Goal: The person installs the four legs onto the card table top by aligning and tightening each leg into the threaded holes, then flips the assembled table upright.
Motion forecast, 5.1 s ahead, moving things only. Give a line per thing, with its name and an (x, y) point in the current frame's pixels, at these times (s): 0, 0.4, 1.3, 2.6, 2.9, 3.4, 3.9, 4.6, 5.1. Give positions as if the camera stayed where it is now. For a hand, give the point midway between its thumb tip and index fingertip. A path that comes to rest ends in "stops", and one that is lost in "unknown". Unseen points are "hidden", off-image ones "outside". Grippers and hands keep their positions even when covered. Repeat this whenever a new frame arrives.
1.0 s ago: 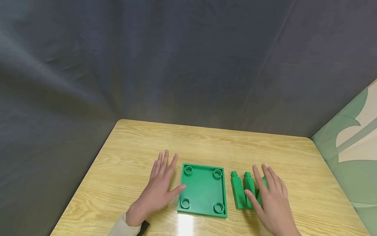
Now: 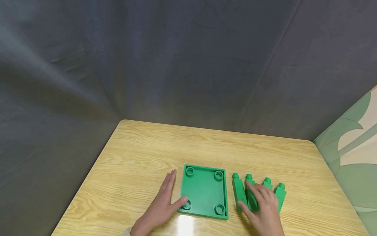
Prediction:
green plastic table leg: (239, 192) (239, 192) (236, 192) (240, 189) (246, 193) (250, 192) (240, 182) (218, 167) (205, 162)
left hand: (184, 182) (189, 187) (193, 194) stops
right hand: (245, 192) (242, 198) (237, 199) (253, 192) (262, 187) (265, 188) (253, 178) (228, 162) (212, 157)

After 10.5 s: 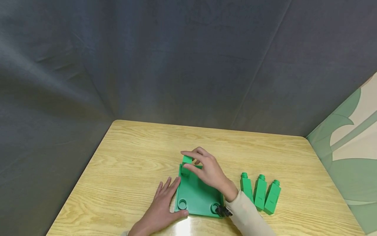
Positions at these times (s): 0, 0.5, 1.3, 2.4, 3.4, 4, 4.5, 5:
right hand: (188, 159) (190, 160) (189, 158) (189, 156) (191, 160) (207, 162) (240, 176) (258, 186)

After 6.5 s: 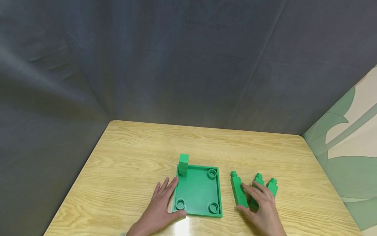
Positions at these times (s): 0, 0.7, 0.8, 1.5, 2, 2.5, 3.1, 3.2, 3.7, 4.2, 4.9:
green plastic table leg: (239, 191) (236, 191) (236, 191) (234, 189) (238, 188) (247, 191) (249, 188) (247, 186) (237, 173) (224, 166) (216, 166)
right hand: (243, 195) (239, 198) (239, 198) (242, 197) (254, 191) (263, 191) (263, 185) (261, 183) (246, 167) (231, 157) (222, 158)

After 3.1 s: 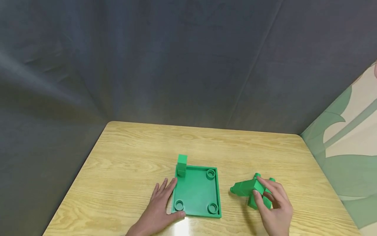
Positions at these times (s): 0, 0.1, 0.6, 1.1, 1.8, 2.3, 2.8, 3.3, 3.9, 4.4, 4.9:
green plastic table leg: (247, 188) (245, 186) (235, 173) (222, 166) (214, 166) stops
right hand: (261, 185) (259, 183) (245, 167) (230, 157) (221, 159) stops

